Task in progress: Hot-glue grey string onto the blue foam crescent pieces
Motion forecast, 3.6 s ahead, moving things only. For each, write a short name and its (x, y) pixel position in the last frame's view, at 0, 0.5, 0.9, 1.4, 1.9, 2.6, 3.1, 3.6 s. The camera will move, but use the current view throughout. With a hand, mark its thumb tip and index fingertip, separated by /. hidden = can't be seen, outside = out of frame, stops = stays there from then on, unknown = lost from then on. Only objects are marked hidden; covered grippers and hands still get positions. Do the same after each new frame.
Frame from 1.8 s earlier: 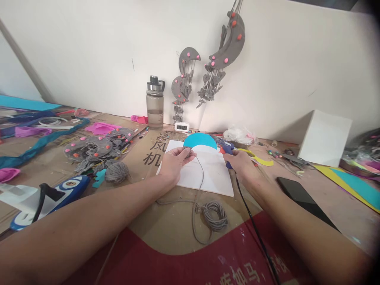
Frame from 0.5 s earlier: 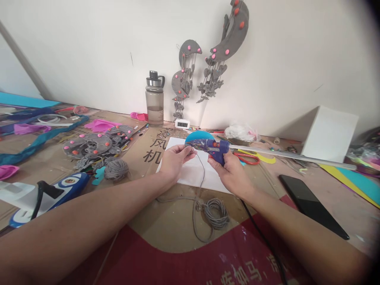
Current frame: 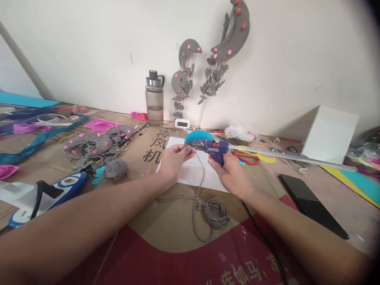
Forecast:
blue hot glue gun: (214, 149) (215, 149) (216, 148) (217, 148) (217, 149) (225, 148) hidden hidden
blue foam crescent: (199, 135) (198, 135) (197, 134) (195, 133) (197, 131) (205, 137) (213, 141) (214, 143)
left hand: (192, 146)/(192, 149) (192, 146)/(191, 148) (191, 145)/(190, 147) (189, 143)/(188, 146) (190, 143)/(190, 145) (196, 146)/(196, 149) (203, 152)/(200, 155) (201, 150)/(200, 151)
right hand: (211, 159)/(210, 151) (211, 159)/(210, 152) (212, 158)/(211, 151) (212, 158)/(211, 149) (213, 156)/(215, 159) (206, 158)/(209, 155) (200, 158)/(207, 153) (208, 153)/(206, 157)

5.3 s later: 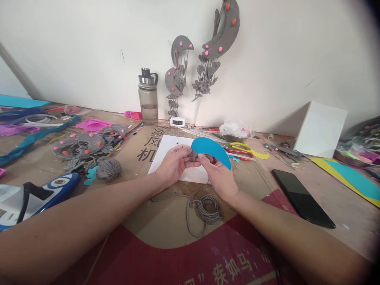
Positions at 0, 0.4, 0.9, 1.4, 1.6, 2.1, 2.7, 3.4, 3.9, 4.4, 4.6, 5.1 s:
blue foam crescent: (212, 148) (206, 152) (184, 133) (191, 135) (190, 135) (186, 134) (178, 133) (179, 132) stops
left hand: (193, 148)/(191, 152) (201, 157)/(194, 152) (196, 150)/(190, 155) (199, 153)/(197, 156) (199, 153)/(197, 157) (196, 149)/(194, 152) (188, 145)/(184, 149) (190, 145)/(185, 150) stops
right hand: (200, 152)/(200, 159) (201, 156)/(201, 159) (202, 154)/(204, 150) (204, 152)/(204, 158) (204, 152)/(204, 157) (204, 153)/(207, 151) (199, 162)/(199, 159) (203, 163)/(203, 163) (207, 154)/(207, 158) (205, 158)/(207, 160) (203, 160)/(208, 160) (204, 157)/(207, 159)

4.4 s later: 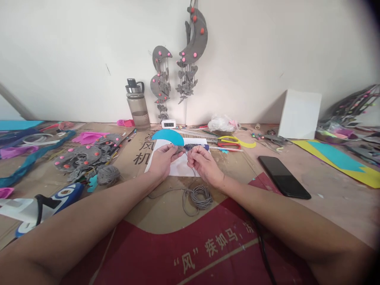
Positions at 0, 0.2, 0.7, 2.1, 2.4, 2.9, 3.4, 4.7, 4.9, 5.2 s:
blue hot glue gun: (198, 147) (198, 147) (198, 147) (205, 140) (207, 139) (194, 147) (194, 148) (198, 144) stops
blue foam crescent: (169, 135) (169, 136) (169, 136) (166, 134) (163, 132) (162, 133) stops
left hand: (180, 146)/(177, 150) (180, 146)/(178, 150) (180, 146)/(177, 150) (177, 144)/(175, 147) (174, 141)/(174, 145) stops
right hand: (191, 154)/(194, 155) (190, 156)/(195, 156) (191, 153)/(194, 155) (203, 147)/(206, 145) (201, 148)/(203, 143) (191, 156)/(190, 152) (191, 157)/(191, 151) (195, 153)/(196, 145) (196, 150)/(199, 148) (199, 149)/(205, 151)

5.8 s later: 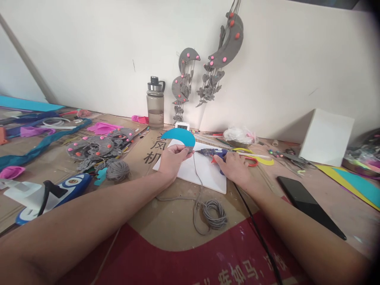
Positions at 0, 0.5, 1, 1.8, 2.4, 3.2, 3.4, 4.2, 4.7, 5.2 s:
blue foam crescent: (179, 135) (194, 142) (191, 139) (193, 140) (194, 139) (198, 140) (196, 139) (196, 139) (214, 148) (215, 147)
left hand: (192, 147)/(187, 150) (199, 156)/(195, 156) (200, 154)/(195, 156) (202, 156)/(198, 159) (202, 156)/(198, 159) (201, 156)/(199, 157) (208, 163)/(198, 157) (202, 161)/(196, 155) (204, 158)/(198, 158) (203, 156)/(202, 157)
right hand: (217, 156)/(226, 160) (199, 163)/(205, 152) (207, 157)/(207, 162) (209, 156)/(209, 160) (208, 156)/(207, 159) (207, 158)/(207, 160) (208, 158)/(208, 161) (206, 159)/(206, 160) stops

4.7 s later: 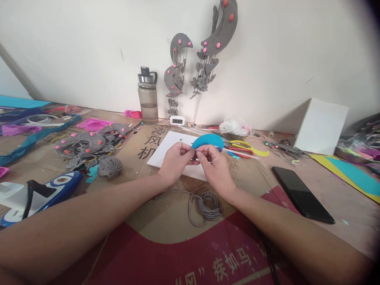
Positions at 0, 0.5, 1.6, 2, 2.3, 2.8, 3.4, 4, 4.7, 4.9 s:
blue hot glue gun: hidden hidden hidden (219, 133) (215, 139) (209, 144) stops
blue foam crescent: (208, 140) (209, 139) (197, 133) (195, 134) (189, 136) (194, 133) stops
left hand: (198, 151)/(192, 151) (197, 150)/(196, 150) (188, 143)/(188, 145) stops

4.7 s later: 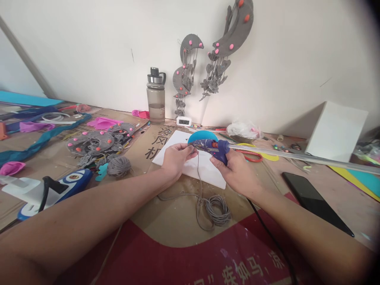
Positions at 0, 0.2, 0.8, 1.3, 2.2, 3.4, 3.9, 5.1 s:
blue foam crescent: (202, 135) (203, 135) (199, 132) (200, 130) (212, 139) (215, 139) (219, 140) (191, 136)
left hand: (196, 146)/(194, 148) (195, 145)/(194, 148) (193, 143)/(192, 145) (192, 141)/(191, 144) (202, 149)/(201, 150) (201, 147)/(197, 149) (201, 147)/(201, 151) (207, 152)/(198, 153)
right hand: (212, 158)/(219, 163) (212, 157)/(218, 162) (215, 155)/(215, 152) (219, 150)/(218, 157) (200, 153)/(204, 153) (210, 148)/(209, 151) (209, 149)/(207, 153) (209, 151)/(210, 148)

